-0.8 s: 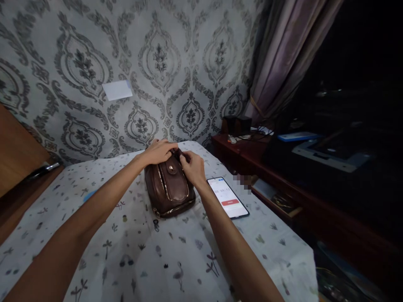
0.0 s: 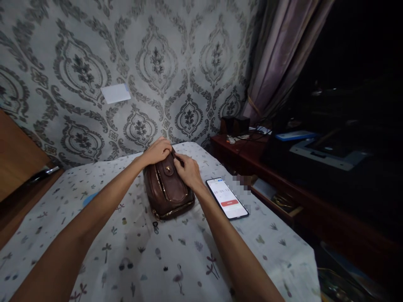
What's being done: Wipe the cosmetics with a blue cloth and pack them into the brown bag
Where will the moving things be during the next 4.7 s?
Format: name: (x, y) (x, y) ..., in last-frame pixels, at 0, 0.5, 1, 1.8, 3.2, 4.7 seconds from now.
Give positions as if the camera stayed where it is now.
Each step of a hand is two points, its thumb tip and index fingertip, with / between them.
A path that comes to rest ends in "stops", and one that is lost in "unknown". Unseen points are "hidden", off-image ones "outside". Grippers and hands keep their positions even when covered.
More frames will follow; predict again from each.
left hand: (168, 150)/(169, 156) (166, 150)/(172, 149) (159, 138)/(163, 138) (166, 139)/(162, 145) (151, 140)/(152, 140) (149, 147)/(153, 149)
right hand: (175, 159)/(172, 153) (174, 161)/(170, 153) (173, 161)/(169, 153) (173, 161)/(169, 155) (166, 173)/(174, 158) (164, 182)/(161, 173)

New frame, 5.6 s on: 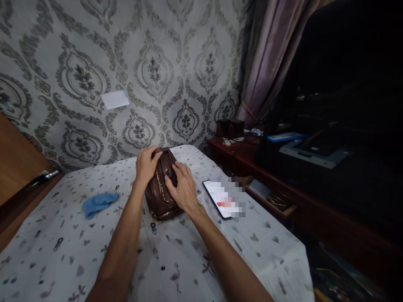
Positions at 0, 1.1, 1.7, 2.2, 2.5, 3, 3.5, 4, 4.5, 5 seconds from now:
left hand: (160, 152)/(162, 151) (161, 153)/(163, 153) (156, 152)/(156, 148) (153, 154)/(152, 151) (152, 154)/(153, 153) (153, 152)/(153, 150) (159, 156)/(164, 148) (164, 153)/(163, 157) (164, 150)/(163, 155) (167, 153)/(166, 157)
right hand: (168, 176)/(170, 164) (167, 177)/(170, 165) (166, 177)/(169, 164) (159, 180)/(160, 171) (160, 180)/(160, 171) (160, 180)/(161, 171) (172, 174)/(172, 164) (181, 174)/(171, 166) (174, 174)/(172, 167) (174, 173)/(173, 168)

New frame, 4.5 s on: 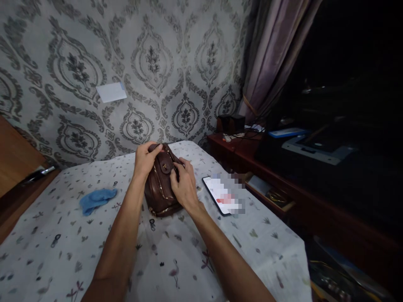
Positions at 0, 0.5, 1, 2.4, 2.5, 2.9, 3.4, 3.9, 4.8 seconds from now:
left hand: (163, 145)/(162, 150) (167, 148)/(165, 152) (167, 148)/(165, 153) (169, 149)/(166, 154) (168, 148)/(165, 153) (169, 155)/(169, 155) (169, 149)/(168, 154) stops
right hand: (174, 170)/(172, 163) (174, 169)/(172, 164) (175, 169)/(173, 158) (180, 164)/(177, 160) (182, 164)/(177, 160) (174, 166)/(176, 159) (167, 176)/(174, 158) (175, 169)/(181, 165) (175, 181)/(180, 184)

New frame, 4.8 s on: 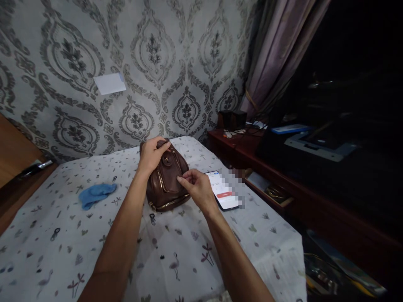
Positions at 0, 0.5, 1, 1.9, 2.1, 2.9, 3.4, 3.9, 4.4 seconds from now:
left hand: (170, 143)/(169, 148) (172, 144)/(172, 148) (174, 147)/(172, 151) (149, 145)/(150, 152) (149, 145)/(150, 153) (160, 147)/(151, 156) (157, 166)/(150, 159) (155, 167)/(152, 158) (152, 156)/(153, 158)
right hand: (177, 176)/(182, 179) (177, 175)/(183, 177) (177, 175)/(182, 177) (164, 177)/(164, 164) (164, 176)/(164, 164) (164, 178)/(168, 162) (166, 177)/(168, 164) (164, 177)/(167, 164) (166, 185)/(161, 174)

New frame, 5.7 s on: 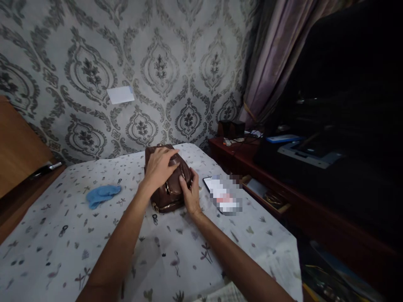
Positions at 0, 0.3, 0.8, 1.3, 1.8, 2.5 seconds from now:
left hand: (177, 162)/(180, 152) (183, 173)/(183, 161) (177, 185)/(182, 160) (176, 183)/(181, 161) (178, 156)/(177, 163) (178, 156)/(177, 166)

